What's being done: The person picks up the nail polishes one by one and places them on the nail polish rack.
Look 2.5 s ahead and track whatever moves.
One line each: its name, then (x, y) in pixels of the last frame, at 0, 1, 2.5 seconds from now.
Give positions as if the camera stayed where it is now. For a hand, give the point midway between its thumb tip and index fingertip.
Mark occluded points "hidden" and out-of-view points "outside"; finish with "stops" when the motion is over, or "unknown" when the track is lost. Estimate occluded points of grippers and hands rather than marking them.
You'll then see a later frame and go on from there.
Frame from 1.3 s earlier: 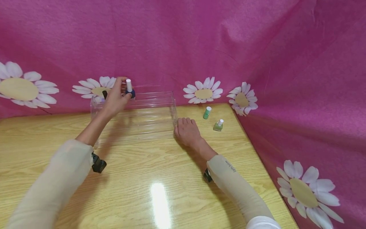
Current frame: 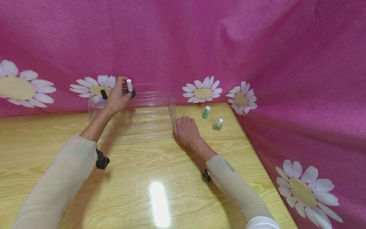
left hand: (134, 89) (136, 92) (111, 104)

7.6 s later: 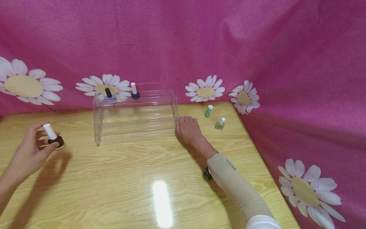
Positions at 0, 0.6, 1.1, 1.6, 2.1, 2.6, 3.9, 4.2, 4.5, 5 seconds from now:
dark maroon nail polish bottle with white cap: (54, 139) (83, 124) (101, 114) (123, 101) (147, 92) (157, 87) (164, 87) (164, 88) (165, 90) (167, 90)
left hand: (61, 132) (89, 120) (107, 109) (129, 97) (151, 89) (161, 85) (168, 85) (168, 86) (169, 88) (171, 89)

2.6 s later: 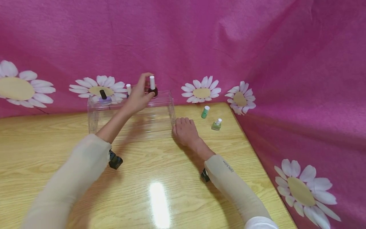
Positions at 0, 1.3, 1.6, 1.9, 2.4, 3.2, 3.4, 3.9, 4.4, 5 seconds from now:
dark maroon nail polish bottle with white cap: (153, 88) (160, 88) (160, 89) (161, 91) stops
left hand: (157, 86) (164, 86) (164, 87) (165, 89) (167, 90) (160, 89) (157, 91) (144, 108) (109, 123) (95, 133)

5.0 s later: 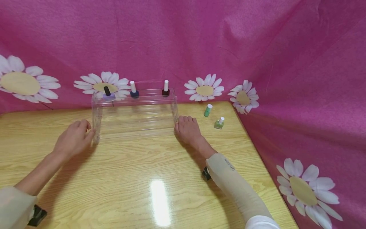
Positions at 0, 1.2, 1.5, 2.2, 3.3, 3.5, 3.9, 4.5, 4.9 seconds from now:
square olive-green nail polish bottle: (219, 123) (219, 123) (219, 123) (219, 123) (219, 123) (219, 123) (219, 123) (217, 123) (210, 117)
right hand: (182, 124) (182, 123) (182, 123) (193, 117) (220, 114) (220, 117) (219, 121) (218, 121) (211, 116)

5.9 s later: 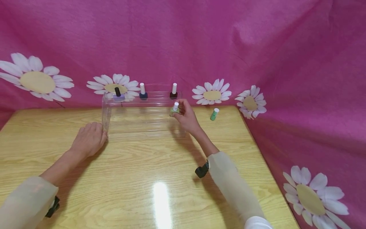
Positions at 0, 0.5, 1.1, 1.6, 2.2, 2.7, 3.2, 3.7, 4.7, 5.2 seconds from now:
square olive-green nail polish bottle: (174, 110) (157, 108) (139, 108) (130, 106) (123, 103) (125, 103) (124, 106) stops
right hand: (177, 109) (159, 108) (142, 107) (133, 105) (127, 101) (128, 102) (128, 105) (127, 107) (126, 106) (131, 105)

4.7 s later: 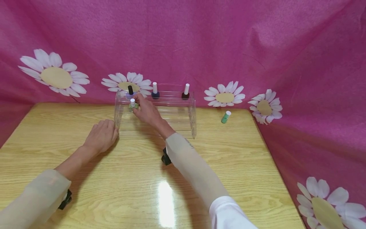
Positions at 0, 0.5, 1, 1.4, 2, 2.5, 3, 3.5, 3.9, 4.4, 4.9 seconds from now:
right hand: (138, 105) (143, 104) (154, 101) (164, 101) (184, 104) (204, 109) (219, 112) (230, 112) (229, 114) (228, 116) (227, 116)

